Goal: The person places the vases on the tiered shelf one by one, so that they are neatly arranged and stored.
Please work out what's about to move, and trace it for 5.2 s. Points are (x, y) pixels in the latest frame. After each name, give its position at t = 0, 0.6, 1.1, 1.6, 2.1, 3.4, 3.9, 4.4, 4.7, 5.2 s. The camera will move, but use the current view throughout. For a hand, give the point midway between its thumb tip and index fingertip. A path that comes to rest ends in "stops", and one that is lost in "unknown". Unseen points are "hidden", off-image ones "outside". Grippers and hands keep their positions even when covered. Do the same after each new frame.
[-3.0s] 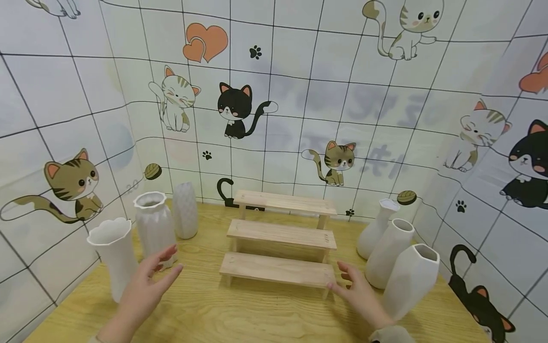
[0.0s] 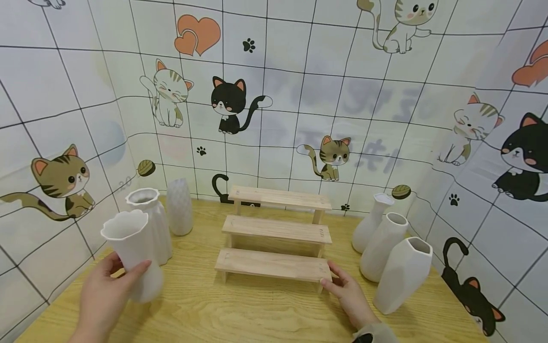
white vase with flared scalloped rim: (136, 255) (163, 247) (194, 238) (218, 232) (238, 228) (260, 228) stops
left hand: (145, 255) (173, 246) (202, 238) (227, 231) (246, 227) (268, 227) stops

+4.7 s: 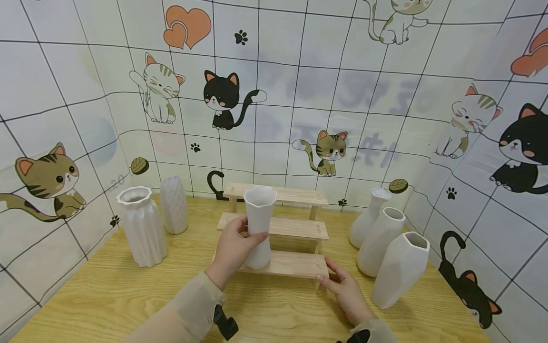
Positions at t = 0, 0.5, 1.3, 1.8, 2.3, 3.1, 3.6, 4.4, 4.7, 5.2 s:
left hand: (267, 225) (267, 226) (263, 227) (255, 228) (234, 229) (219, 246) (222, 253) stops
right hand: (325, 265) (325, 265) (325, 265) (325, 265) (325, 265) (325, 265) (325, 265) (360, 253) (402, 257) (413, 261)

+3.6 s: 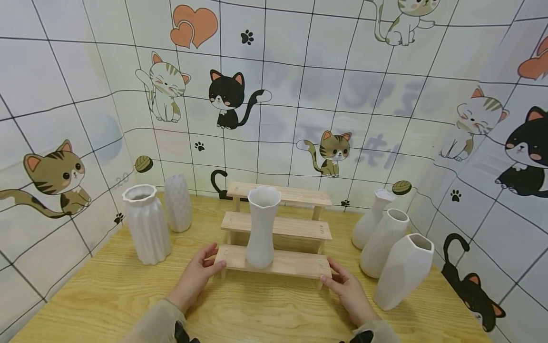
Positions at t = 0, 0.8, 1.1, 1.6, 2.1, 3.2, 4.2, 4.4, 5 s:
white faceted vase with angular mouth: (404, 271) (404, 271) (404, 271) (406, 271) (405, 270) (403, 267) (369, 247) (359, 242) (330, 232)
right hand: (328, 266) (364, 254) (407, 258) (417, 263) (404, 266) (402, 267) (365, 246) (354, 242) (330, 233)

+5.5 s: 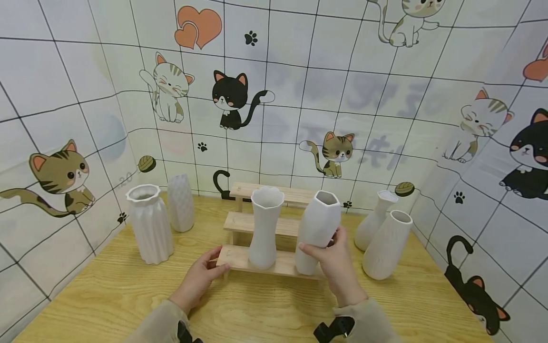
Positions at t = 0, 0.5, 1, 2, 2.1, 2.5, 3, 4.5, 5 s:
white faceted vase with angular mouth: (317, 232) (305, 231) (300, 230) stops
right hand: (318, 232) (305, 231) (300, 231) (297, 230) (297, 230) (296, 230) (296, 232) (375, 243) (394, 245)

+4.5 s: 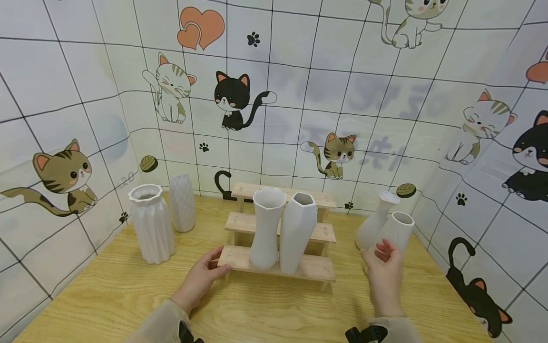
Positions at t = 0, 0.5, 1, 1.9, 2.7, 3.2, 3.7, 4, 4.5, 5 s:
white tapered vase with round mouth: (391, 242) (391, 242) (390, 245) (389, 244) (388, 245) (387, 244) (384, 242) (382, 239) (380, 233) (378, 227)
right hand: (377, 244) (395, 247) (395, 246) (393, 246) (393, 245) (391, 245) (389, 243) (387, 240) (384, 234) (382, 229)

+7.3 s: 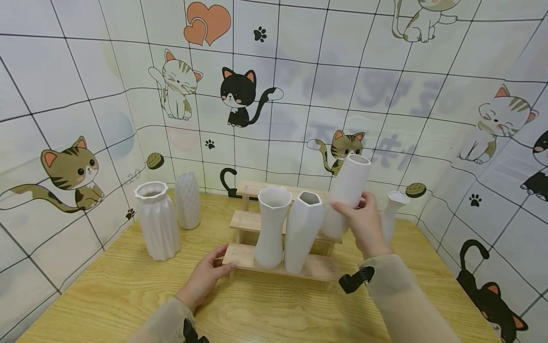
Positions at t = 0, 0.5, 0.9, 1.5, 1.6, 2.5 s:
white tapered vase with round mouth: (345, 195) (336, 195) (330, 195) (326, 195) stops
right hand: (349, 196) (340, 195) (334, 196) (329, 196) stops

